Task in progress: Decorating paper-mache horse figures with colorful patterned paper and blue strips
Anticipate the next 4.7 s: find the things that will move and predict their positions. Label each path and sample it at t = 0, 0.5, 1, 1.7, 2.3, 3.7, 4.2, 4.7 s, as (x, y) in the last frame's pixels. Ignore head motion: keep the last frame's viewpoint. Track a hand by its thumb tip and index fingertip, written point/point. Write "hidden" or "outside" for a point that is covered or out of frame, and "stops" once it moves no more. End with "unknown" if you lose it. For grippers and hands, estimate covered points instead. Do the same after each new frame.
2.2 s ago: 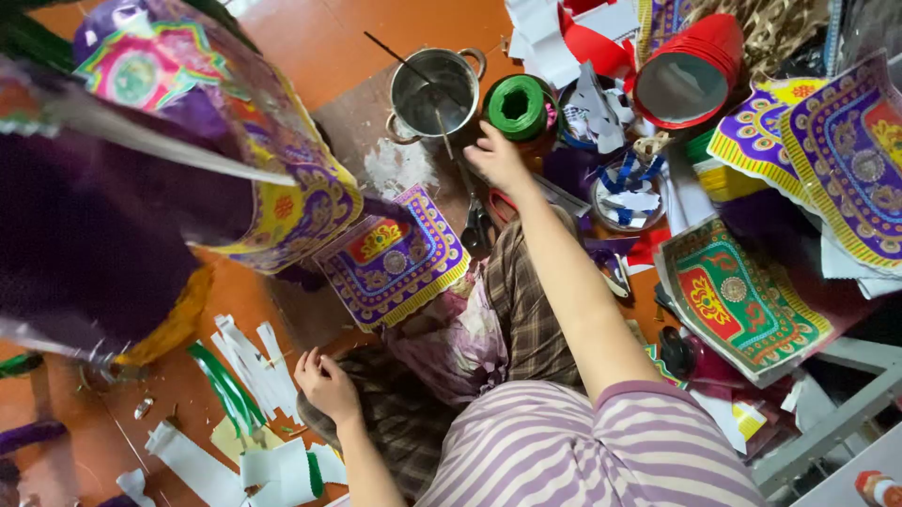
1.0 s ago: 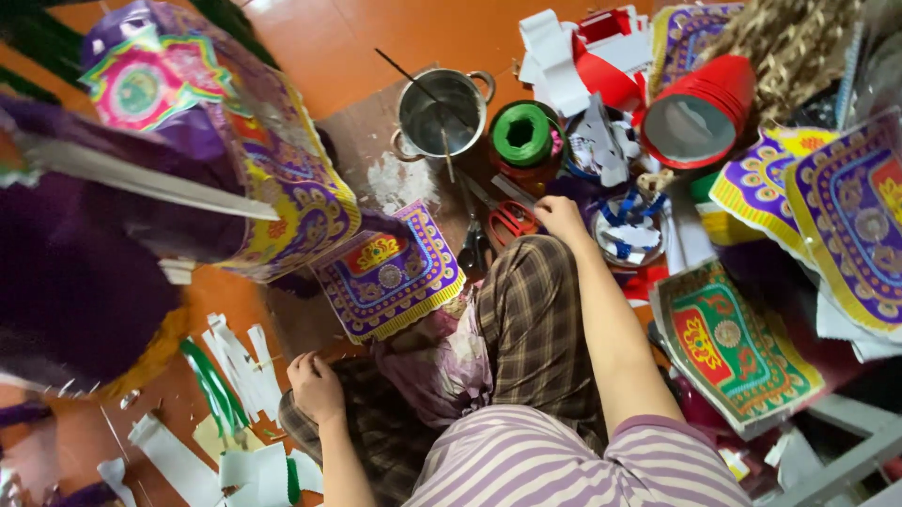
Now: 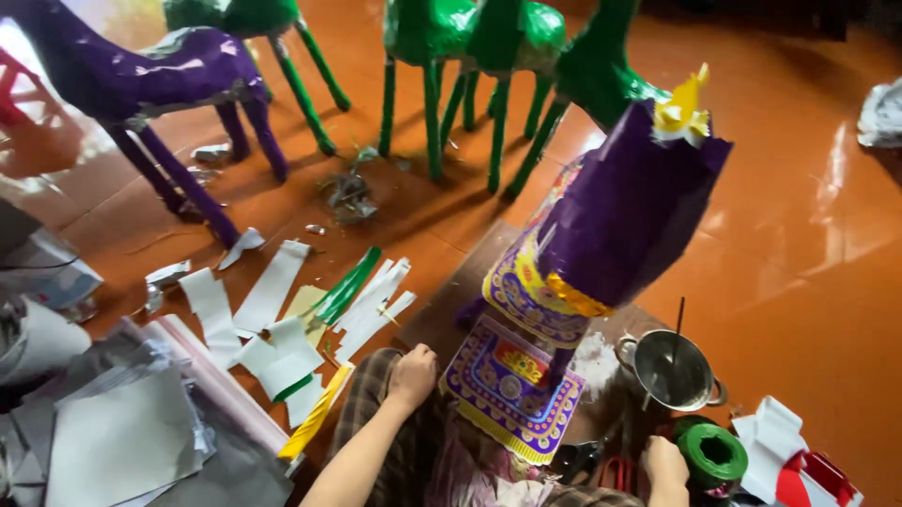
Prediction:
blue serrated paper strip: hidden hidden (537, 412) (526, 395) (534, 406) hidden hidden hidden
white backing paper strip: hidden hidden hidden (489, 427) (516, 441) hidden hidden hidden
left hand: (435, 356)/(436, 355) (440, 359)/(437, 362) (543, 431)/(551, 417) (522, 412)/(520, 417) (511, 414)/(514, 416) (474, 363)/(482, 354) (486, 375)/(490, 353) (517, 447)/(520, 450)

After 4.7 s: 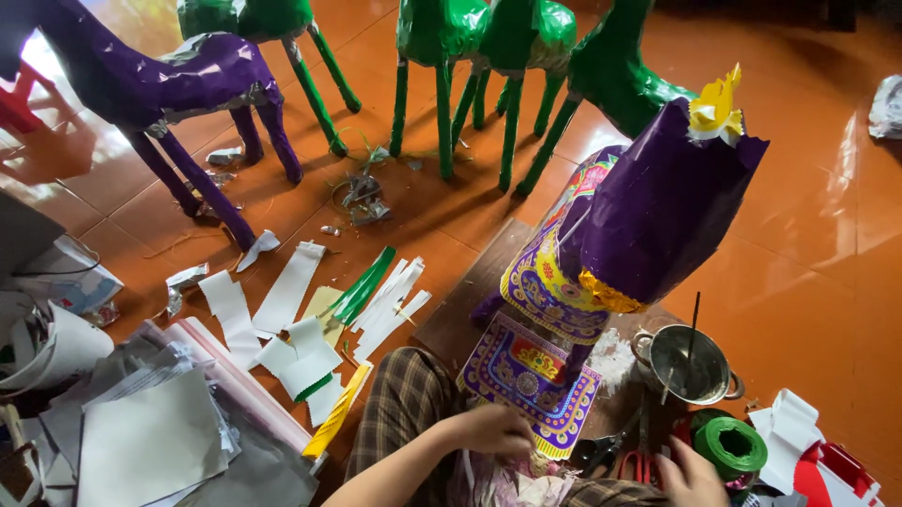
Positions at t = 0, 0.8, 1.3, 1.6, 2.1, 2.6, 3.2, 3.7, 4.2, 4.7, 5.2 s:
blue serrated paper strip: hidden (540, 394) (572, 346) (600, 347) (641, 312) (646, 303) (575, 289) (554, 282) (593, 301) (603, 292) (608, 292)
left hand: (529, 450)/(532, 453) (453, 361)/(472, 353) (436, 299)/(445, 286) (436, 298)/(444, 282) (405, 215)/(404, 197) (441, 196)/(445, 184) (558, 191)/(556, 177) (572, 193)/(569, 175) (591, 198)/(591, 175) (598, 202)/(597, 192) (577, 228)/(597, 199)
right hand: (638, 455)/(645, 430) (638, 446)/(634, 427) (726, 429)/(729, 427) (775, 430)/(787, 432) (844, 411)/(896, 423) (812, 387)/(869, 381) (657, 235)/(690, 212) (626, 220)/(653, 198) (631, 251)/(631, 255) (645, 230)/(644, 234) (632, 263)/(628, 267)

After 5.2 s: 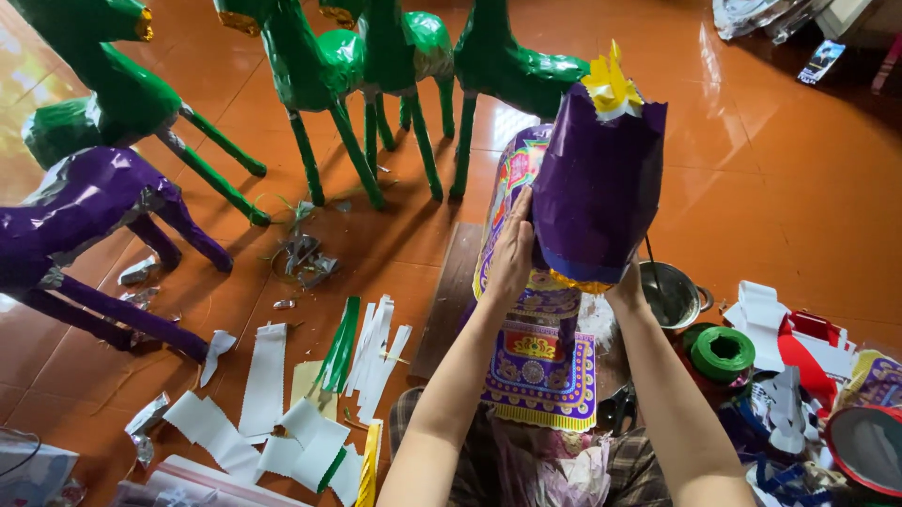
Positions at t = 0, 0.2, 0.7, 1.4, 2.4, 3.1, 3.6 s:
white fringed paper strip: hidden hidden hidden hidden hidden (357, 322) (350, 345)
left hand: (526, 221)/(532, 188) (519, 212)/(533, 186) (504, 208)/(514, 190) (335, 290)/(334, 280) (372, 329)/(358, 324) (357, 327)/(358, 327) (348, 338)/(349, 335)
right hand: (585, 232)/(583, 237) (586, 230)/(583, 235) (602, 209)/(568, 205) (608, 331)/(597, 316) (631, 384)/(615, 374) stops

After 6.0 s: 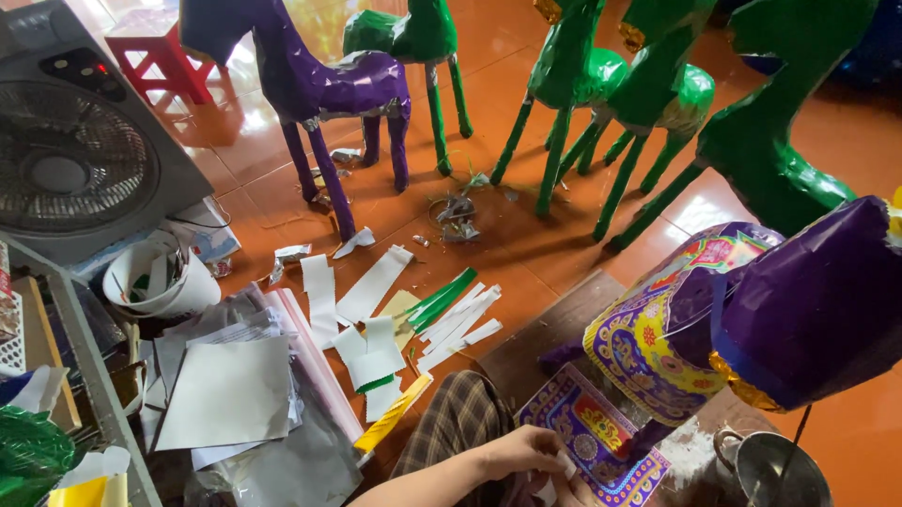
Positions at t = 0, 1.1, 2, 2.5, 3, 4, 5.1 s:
white fringed paper strip: (564, 465) (519, 447) outside hidden hidden (610, 483) (604, 435)
white fringed paper strip: hidden hidden (499, 435) (496, 433) (494, 442) (542, 477) (570, 445)
left hand: (561, 465)/(562, 462) (525, 432)/(529, 427) (491, 417)/(494, 409) (489, 412)/(492, 408) (492, 422)/(494, 418) (537, 484)/(561, 474) (573, 446)/(581, 429)
right hand: (556, 472)/(554, 465) (566, 490)/(566, 478) (699, 498)/(706, 487) (758, 461)/(751, 453) (719, 463)/(721, 464) (611, 483)/(608, 472) (616, 441)/(610, 432)

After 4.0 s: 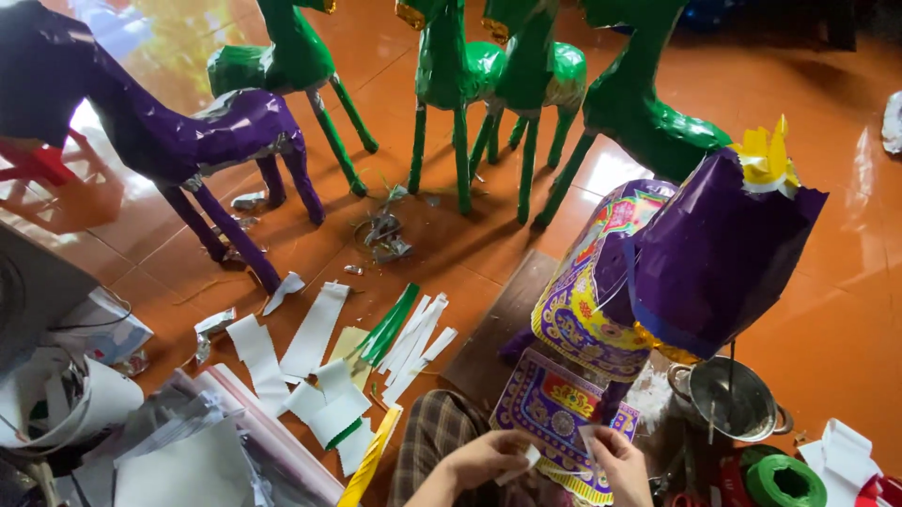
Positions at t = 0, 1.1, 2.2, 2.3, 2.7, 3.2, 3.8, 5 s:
white fringed paper strip: (591, 442) (565, 400) (588, 398) (591, 403) (605, 393) (716, 356) hidden (674, 334)
white fringed paper strip: (524, 459) (540, 421) (546, 418) (542, 419) (544, 409) hidden hidden (606, 352)
left hand: (522, 467)/(541, 450) (543, 419)/(547, 401) (556, 419)/(560, 396) (555, 419)/(559, 398) (560, 395)/(560, 374) (605, 306)/(605, 282) (624, 306)/(636, 282) (600, 308)/(618, 269)
right hand: (592, 441)/(587, 432) (577, 401)/(570, 395) (588, 403)/(583, 400) (578, 412)/(571, 409) (606, 401)/(599, 393) (724, 348)/(736, 331) (724, 324)/(735, 310) (697, 332)/(684, 309)

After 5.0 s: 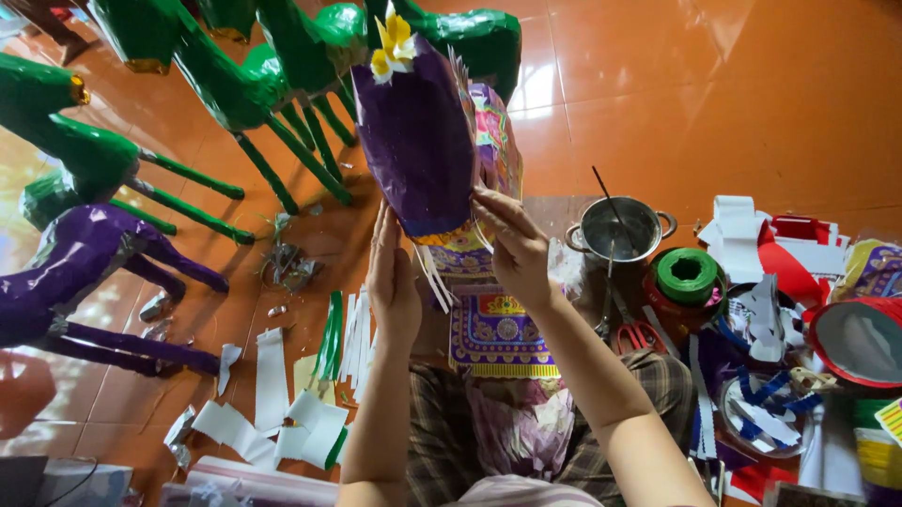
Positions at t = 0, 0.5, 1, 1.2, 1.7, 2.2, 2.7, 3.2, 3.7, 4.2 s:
white fringed paper strip: (481, 228) (491, 251) stops
white fringed paper strip: (433, 277) (457, 288) stops
green twine spool: (685, 273) (685, 273) (685, 273) (685, 273) (699, 279) (809, 354) outside outside outside outside
left hand: (401, 246)/(390, 206) (442, 268)/(400, 232) (485, 379)/(480, 365) (489, 383)/(489, 375) (447, 368)/(447, 363) (442, 359)/(436, 360) (442, 354)/(436, 358) (437, 358)/(433, 356) (439, 365)/(438, 359) (436, 370)/(428, 357)
right hand: (495, 217)/(467, 206) (473, 261)/(495, 222) (693, 367)/(696, 362) (740, 378)/(737, 376) (680, 295)/(699, 288) (766, 362)/(803, 372) outside outside (684, 284)/(681, 284) (676, 287)/(682, 276)

